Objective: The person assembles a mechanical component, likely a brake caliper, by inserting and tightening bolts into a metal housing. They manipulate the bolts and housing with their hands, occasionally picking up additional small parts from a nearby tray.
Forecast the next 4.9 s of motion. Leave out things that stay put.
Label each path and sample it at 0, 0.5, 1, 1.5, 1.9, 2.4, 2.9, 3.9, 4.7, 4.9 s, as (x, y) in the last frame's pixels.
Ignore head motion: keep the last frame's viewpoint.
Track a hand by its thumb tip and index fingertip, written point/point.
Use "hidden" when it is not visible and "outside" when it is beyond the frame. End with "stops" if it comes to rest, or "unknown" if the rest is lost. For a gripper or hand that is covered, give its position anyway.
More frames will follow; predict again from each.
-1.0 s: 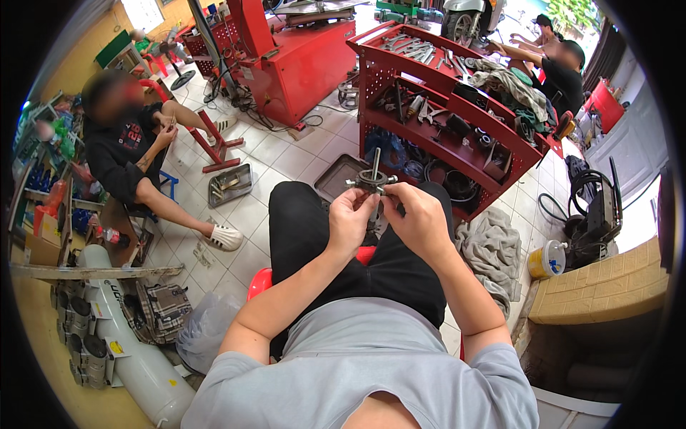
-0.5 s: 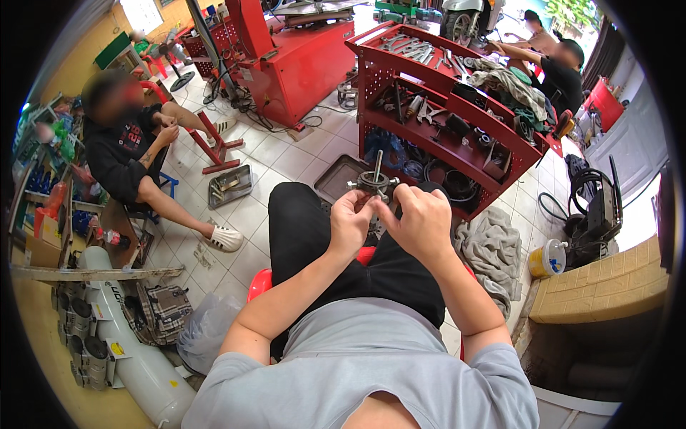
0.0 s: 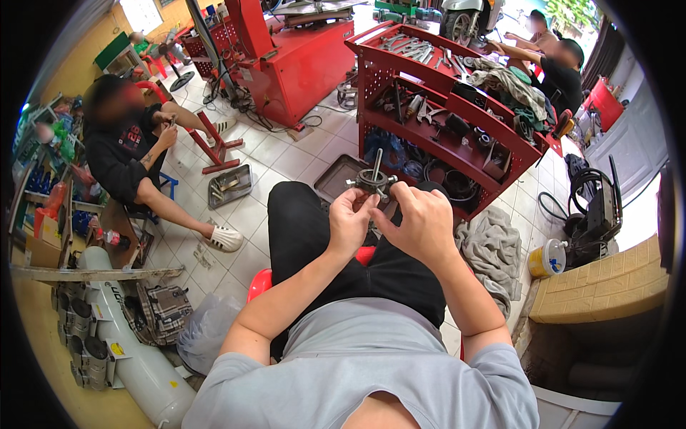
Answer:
round metal housing with shaft and bolts: (372, 180) (374, 180) (374, 180) (361, 175) (357, 184) (361, 195) (357, 193) (363, 184) stops
silver hex bolt: (383, 195) (385, 196) (383, 195) (377, 195) (386, 211) (390, 220) (387, 217) (389, 212) stops
left hand: (376, 194)/(378, 192) (377, 197)/(377, 194) (377, 197)/(375, 195) (372, 193)/(364, 185) (366, 198)/(360, 187) (365, 205)/(355, 193) (360, 200)/(346, 197) (370, 205)/(359, 191) stops
right hand: (387, 204)/(400, 206) (381, 204)/(400, 207) (384, 201)/(402, 212) (387, 194)/(384, 223) (388, 223)/(398, 215) (385, 227)/(403, 217) (387, 225)/(400, 214) (386, 222)/(399, 213) (386, 219)/(400, 207) (386, 218)/(399, 207)

